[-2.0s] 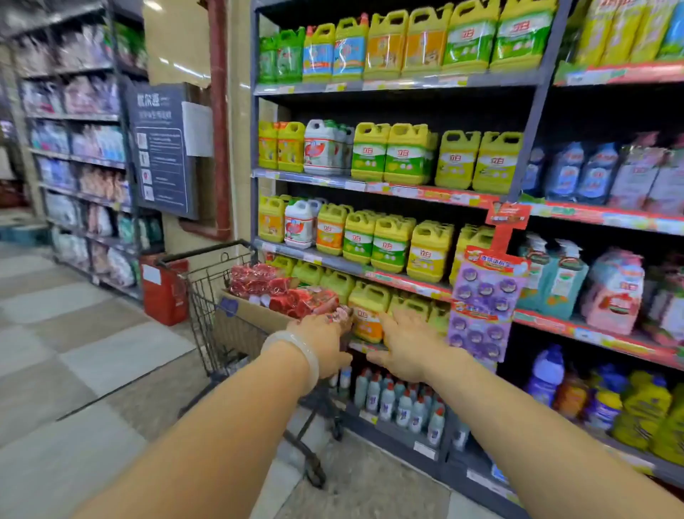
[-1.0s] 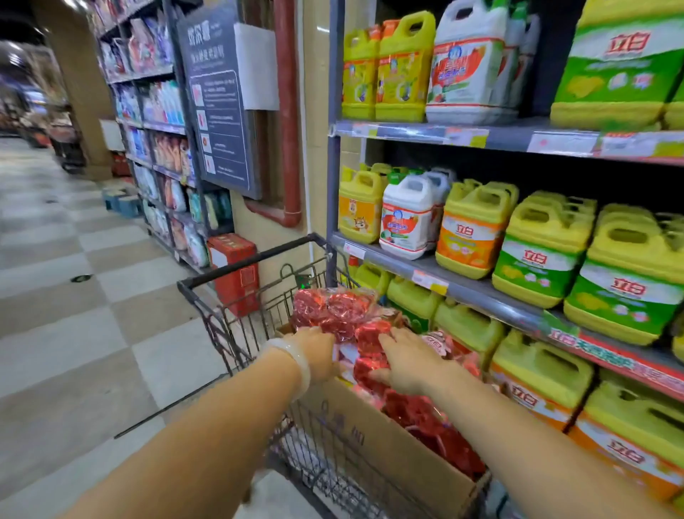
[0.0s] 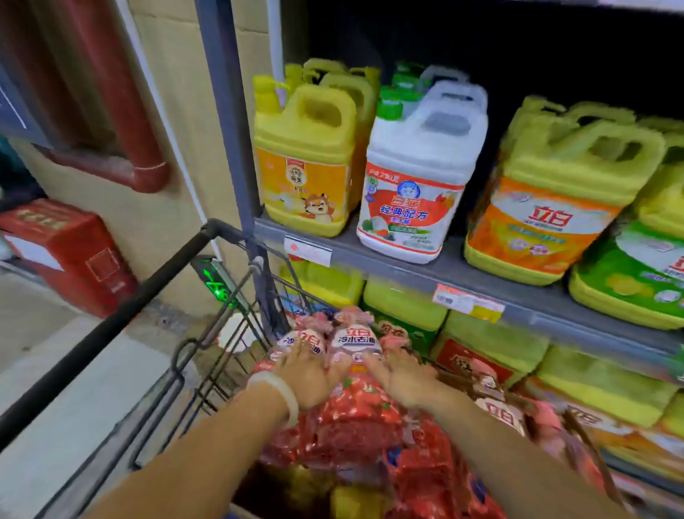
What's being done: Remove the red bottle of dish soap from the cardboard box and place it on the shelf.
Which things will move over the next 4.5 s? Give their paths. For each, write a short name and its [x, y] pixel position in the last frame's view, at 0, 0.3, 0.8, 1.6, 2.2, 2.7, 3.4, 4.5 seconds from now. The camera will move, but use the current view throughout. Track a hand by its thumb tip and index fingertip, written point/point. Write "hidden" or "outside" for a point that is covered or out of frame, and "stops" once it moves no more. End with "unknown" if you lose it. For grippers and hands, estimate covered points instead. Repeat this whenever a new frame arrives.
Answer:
red dish soap pump bottle: [358, 375] [362, 377] [396, 391] hidden hidden hidden hidden hidden
left hand: [347, 356]/[324, 357] [356, 360]/[335, 366] [393, 380]/[383, 369] unknown
right hand: [361, 355]/[376, 344] [349, 344]/[356, 344] [395, 369]/[404, 355] unknown

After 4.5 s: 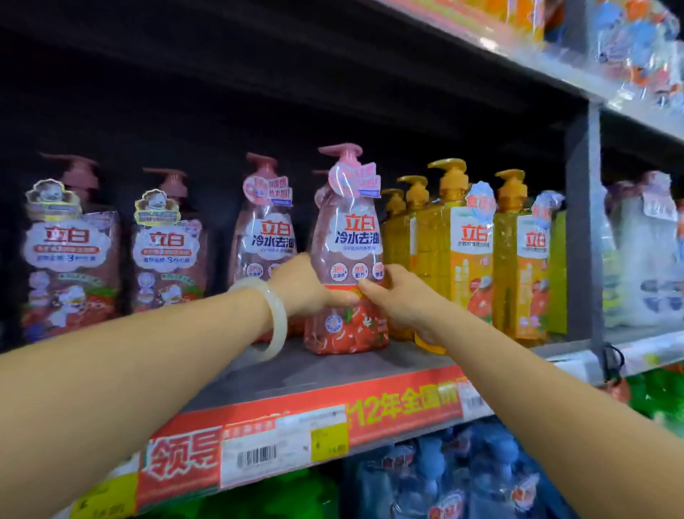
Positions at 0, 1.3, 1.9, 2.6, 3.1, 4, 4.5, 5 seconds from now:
red dish soap pump bottle: [346, 257] [367, 258] [356, 260] hidden hidden hidden hidden hidden
left hand: [362, 301]/[351, 270] [350, 313]/[326, 294] [63, 369]/[28, 304] unknown
right hand: [356, 278]/[365, 273] [359, 295]/[383, 278] [46, 380]/[121, 297] unknown

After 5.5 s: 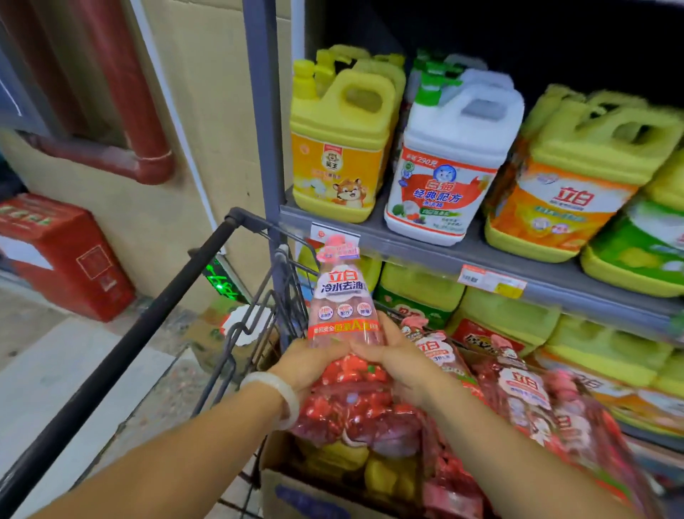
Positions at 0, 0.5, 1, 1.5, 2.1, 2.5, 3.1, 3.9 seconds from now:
red dish soap pump bottle: [344, 326] [557, 305] hidden hidden hidden hidden hidden hidden
left hand: [355, 355]/[349, 350] [546, 405]/[534, 340] unknown
right hand: [346, 355]/[351, 319] [542, 407]/[574, 302] unknown

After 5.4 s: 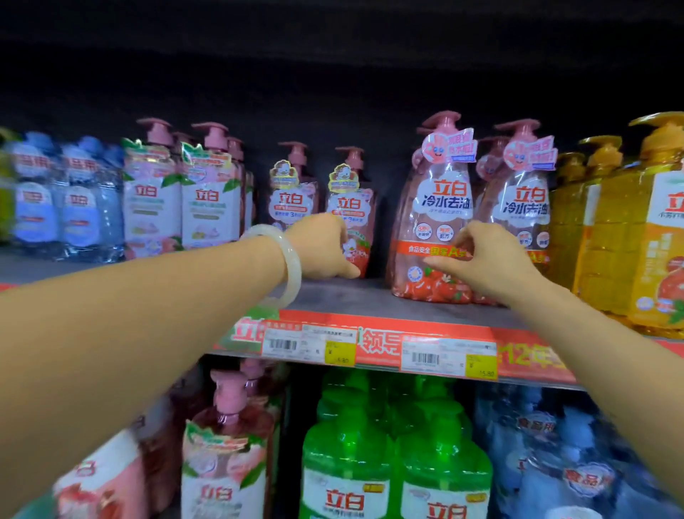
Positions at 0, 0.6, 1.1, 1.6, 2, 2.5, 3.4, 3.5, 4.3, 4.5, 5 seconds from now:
left hand: [361, 270]/[341, 248] outside unknown
right hand: [422, 260]/[453, 246] outside unknown

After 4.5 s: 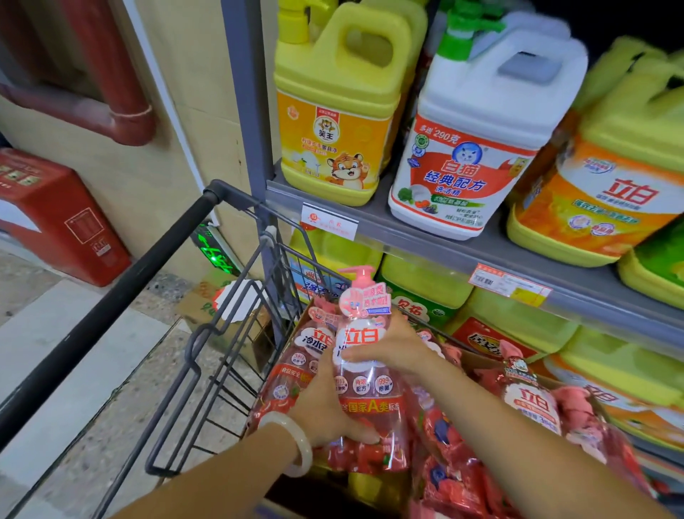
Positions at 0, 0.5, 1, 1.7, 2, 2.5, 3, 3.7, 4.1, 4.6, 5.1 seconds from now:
red dish soap pump bottle: [367, 377] [413, 358] outside hidden hidden hidden hidden hidden hidden hidden hidden
left hand: [381, 441]/[345, 344] [401, 441]/[396, 336] outside unknown
right hand: [344, 361]/[355, 324] [402, 338]/[414, 314] outside unknown

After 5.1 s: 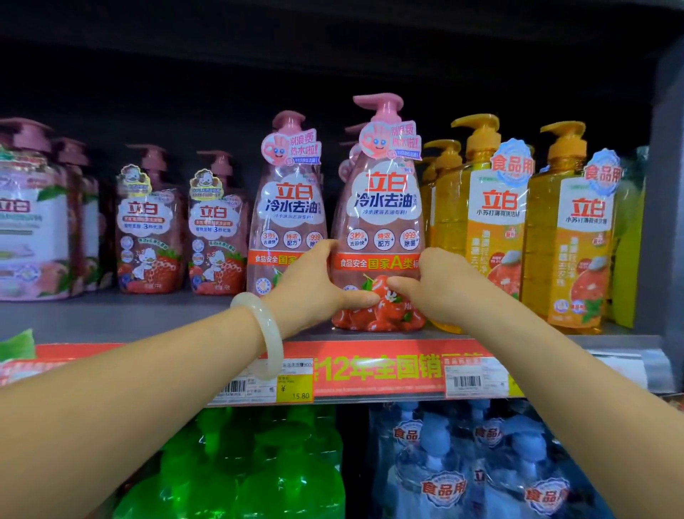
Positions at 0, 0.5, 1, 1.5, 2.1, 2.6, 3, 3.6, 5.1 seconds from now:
left hand: [383, 302]/[347, 247] [389, 303]/[349, 246] [357, 317]/[325, 239] outside unknown
right hand: [382, 274]/[408, 276] [397, 287]/[432, 291] [387, 294]/[421, 282] outside unknown

